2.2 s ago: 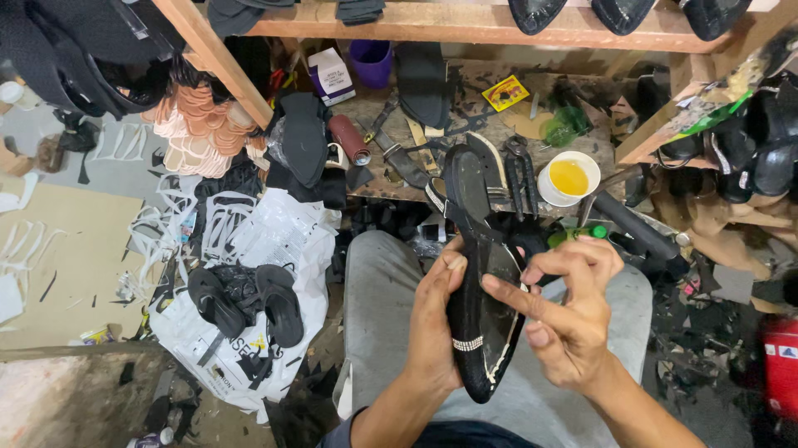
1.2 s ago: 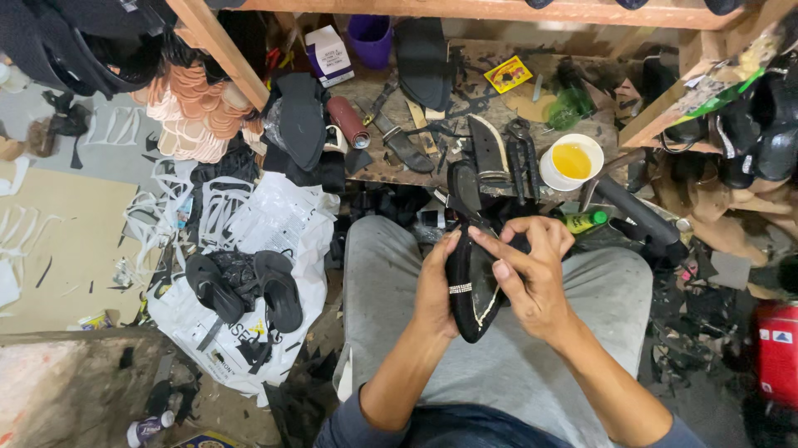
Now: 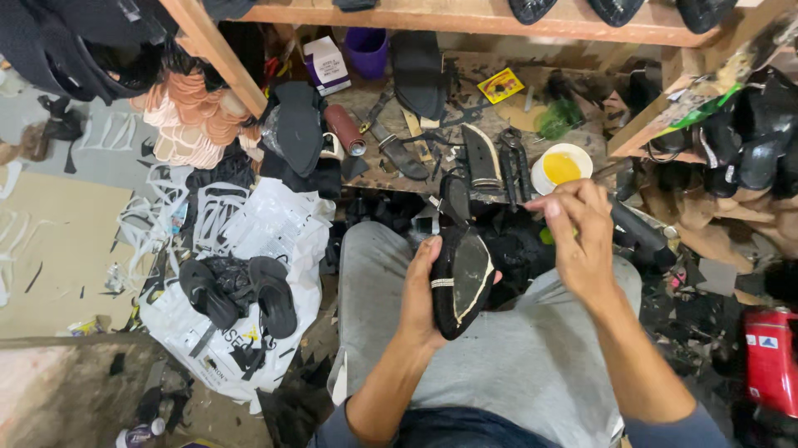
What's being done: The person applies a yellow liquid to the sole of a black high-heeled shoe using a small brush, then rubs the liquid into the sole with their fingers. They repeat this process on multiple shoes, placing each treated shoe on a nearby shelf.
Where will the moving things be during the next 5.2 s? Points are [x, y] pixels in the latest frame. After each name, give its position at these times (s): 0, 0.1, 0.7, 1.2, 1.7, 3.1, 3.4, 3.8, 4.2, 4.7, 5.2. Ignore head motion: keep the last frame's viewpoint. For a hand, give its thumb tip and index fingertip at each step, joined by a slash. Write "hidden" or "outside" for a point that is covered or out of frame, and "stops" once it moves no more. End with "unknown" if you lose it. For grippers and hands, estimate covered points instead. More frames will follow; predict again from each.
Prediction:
black pointed high-heeled sandal with rhinestone straps: [461, 259] [466, 256] [469, 250] [465, 250] [465, 252] [468, 239] [469, 236] [470, 235] [473, 230] [472, 247] [473, 222]
left hand: [437, 241]/[456, 239] [446, 239]/[459, 236] [449, 226]/[460, 228] [446, 226]/[461, 227] [446, 223]/[465, 229] [449, 228]/[463, 223] [447, 233]/[461, 225] [446, 240]/[460, 235] [459, 258]/[470, 252] [428, 243]/[455, 240] [485, 280]/[426, 213]
right hand: [549, 205]/[531, 206] [513, 262]/[498, 232] [497, 253]/[476, 221] [482, 267]/[464, 236] [479, 277]/[458, 247] [486, 271]/[464, 247] [497, 258]/[476, 232] [508, 253]/[485, 227] [534, 249]/[507, 212] [560, 191]/[591, 143] [543, 208]/[563, 178]

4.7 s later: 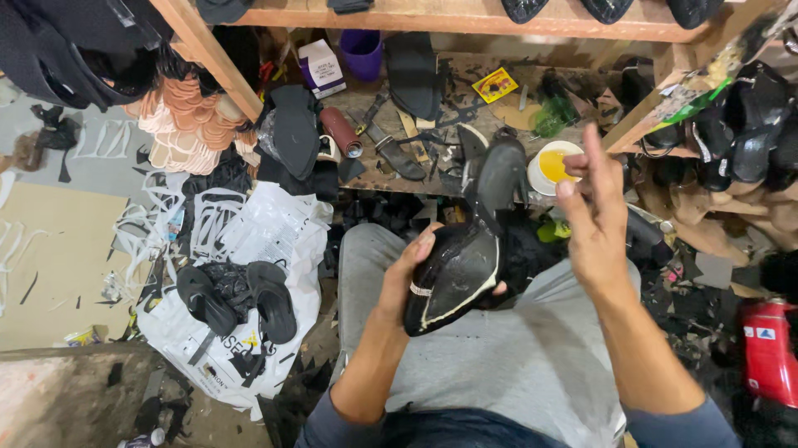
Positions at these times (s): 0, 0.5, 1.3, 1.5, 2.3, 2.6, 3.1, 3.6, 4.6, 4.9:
black pointed high-heeled sandal with rhinestone straps: [471, 244] [471, 220] [432, 239] [435, 247] [481, 249] [481, 252] [479, 257] [473, 252] [469, 253] [466, 259]
left hand: [428, 241]/[455, 238] [485, 277]/[424, 211] [450, 270]/[380, 221] [465, 281]/[393, 230] [514, 283]/[459, 251] [518, 290]/[463, 257] [515, 291]/[461, 256] [512, 291]/[455, 252] [501, 292]/[452, 241] [494, 293]/[440, 247]
right hand: [557, 187]/[586, 138] [540, 205]/[559, 175] [516, 215]/[533, 175] [537, 181]/[553, 155] [571, 253]/[517, 223] [534, 289]/[494, 229] [531, 281]/[489, 233] [538, 290]/[491, 246] [583, 247]/[530, 217] [534, 167]/[552, 151]

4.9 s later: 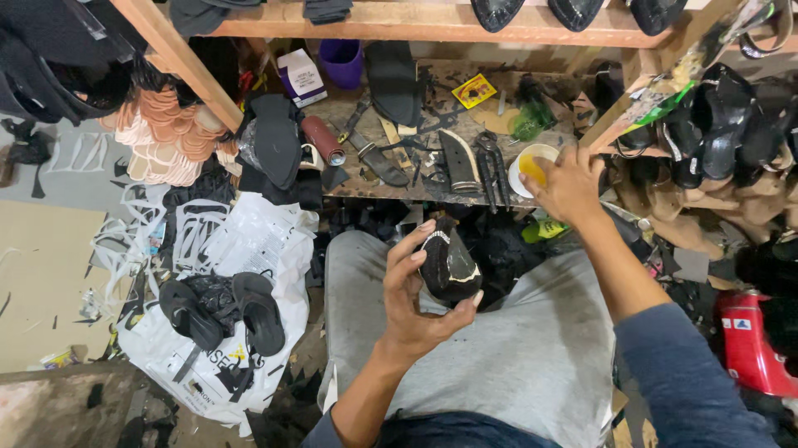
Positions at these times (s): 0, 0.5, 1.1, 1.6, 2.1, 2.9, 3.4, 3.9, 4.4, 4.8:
black pointed high-heeled sandal with rhinestone straps: [450, 264] [456, 256] [456, 263] [453, 263] [459, 277] [456, 309] [454, 311] [426, 310] [439, 312] [446, 299]
left hand: [479, 296]/[424, 253] [484, 292]/[433, 248] [479, 296]/[433, 247] [483, 308]/[434, 247] [484, 319]/[443, 243] [459, 322]/[447, 235] [451, 316]/[448, 239] [378, 259]/[416, 247] [405, 265]/[453, 257] [418, 277]/[435, 230]
right hand: [515, 170]/[532, 154] [530, 285]/[482, 243] [511, 292]/[466, 248] [518, 304]/[463, 268] [521, 290]/[472, 256] [480, 290]/[463, 239] [480, 292]/[462, 240] [519, 179]/[531, 157] [517, 180]/[530, 170] [535, 202]/[515, 204]

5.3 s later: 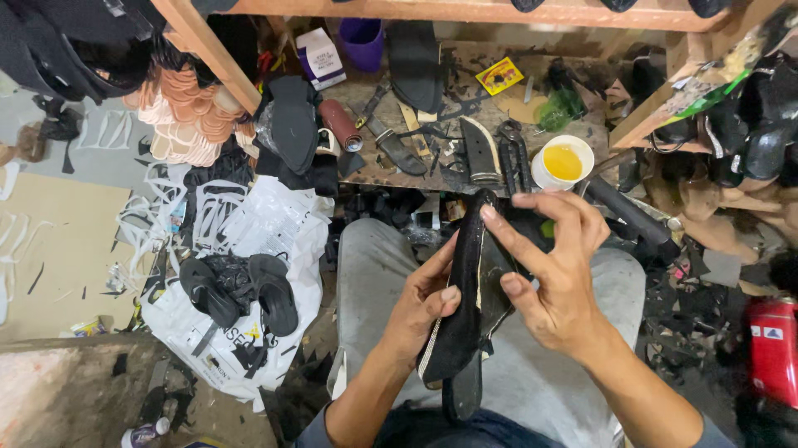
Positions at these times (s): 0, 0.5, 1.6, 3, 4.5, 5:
black pointed high-heeled sandal with rhinestone straps: [469, 302] [468, 308] [447, 306] [467, 302] stops
left hand: [450, 289]/[463, 232] [456, 289]/[466, 233] [417, 258]/[461, 239] [446, 276]/[463, 233] [436, 257]/[450, 222] [436, 257]/[453, 222]
right hand: [505, 275]/[491, 215] [511, 297]/[486, 237] [541, 233]/[511, 214] [506, 275]/[484, 227] [481, 331]/[466, 276] [477, 352]/[458, 292]

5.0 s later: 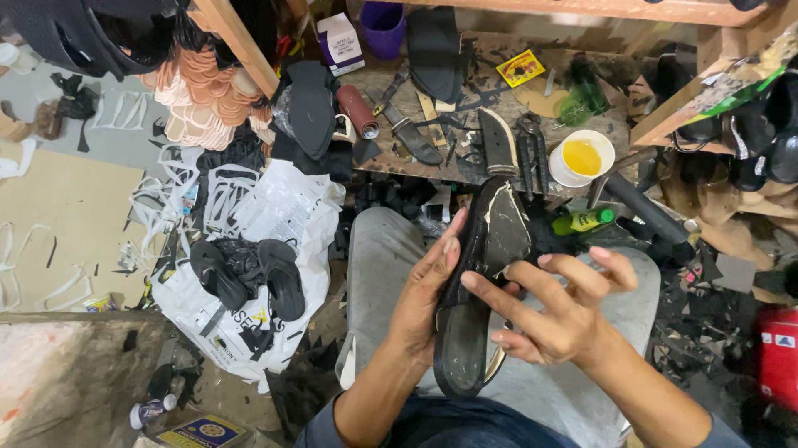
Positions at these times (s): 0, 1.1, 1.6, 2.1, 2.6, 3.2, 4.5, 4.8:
black pointed high-heeled sandal with rhinestone straps: [479, 286] [481, 291] [458, 270] [480, 236] stops
left hand: [451, 245]/[468, 211] [463, 286]/[470, 228] [431, 247]/[461, 241] [446, 215]/[477, 218] [440, 209]/[474, 217] [439, 204]/[468, 214] [435, 208]/[470, 211] [437, 211]/[470, 212]
right hand: [489, 340]/[472, 280] [596, 158]/[564, 149] [568, 152]/[585, 160] [479, 290]/[475, 231] [480, 293]/[471, 244] [476, 298]/[468, 249] [472, 336]/[452, 294] [470, 335]/[450, 296]

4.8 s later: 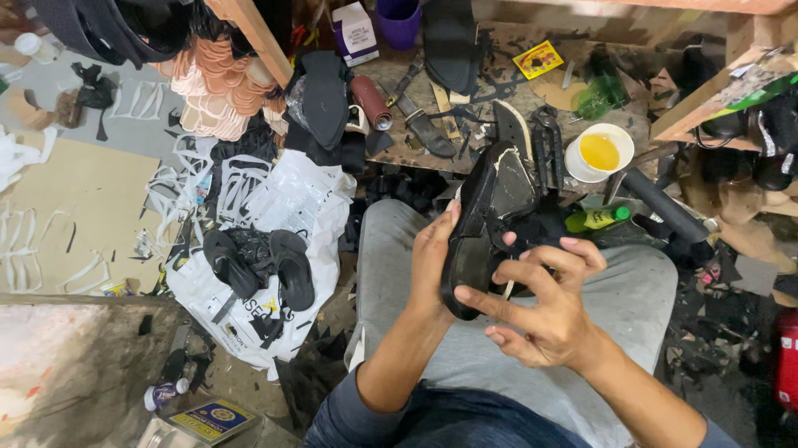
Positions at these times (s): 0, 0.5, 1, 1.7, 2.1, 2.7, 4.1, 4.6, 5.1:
black pointed high-heeled sandal with rhinestone straps: [486, 229] [502, 243] [474, 207] [431, 214] [441, 188] [468, 248] [474, 266] [468, 279] [462, 283]
left hand: [449, 204]/[482, 206] [457, 197]/[513, 207] [452, 231]/[421, 165] [378, 194]/[392, 168] [384, 176]/[396, 176] [435, 205]/[444, 191] [452, 204]/[467, 198] [452, 208]/[468, 201] [449, 210]/[463, 197]
right hand: [479, 329]/[461, 289] [579, 209]/[623, 127] [550, 242]/[534, 202] [501, 293]/[482, 239] [548, 182]/[567, 140] [570, 161]/[564, 172] [460, 256]/[477, 179] [480, 253]/[480, 189] [486, 275]/[473, 216]

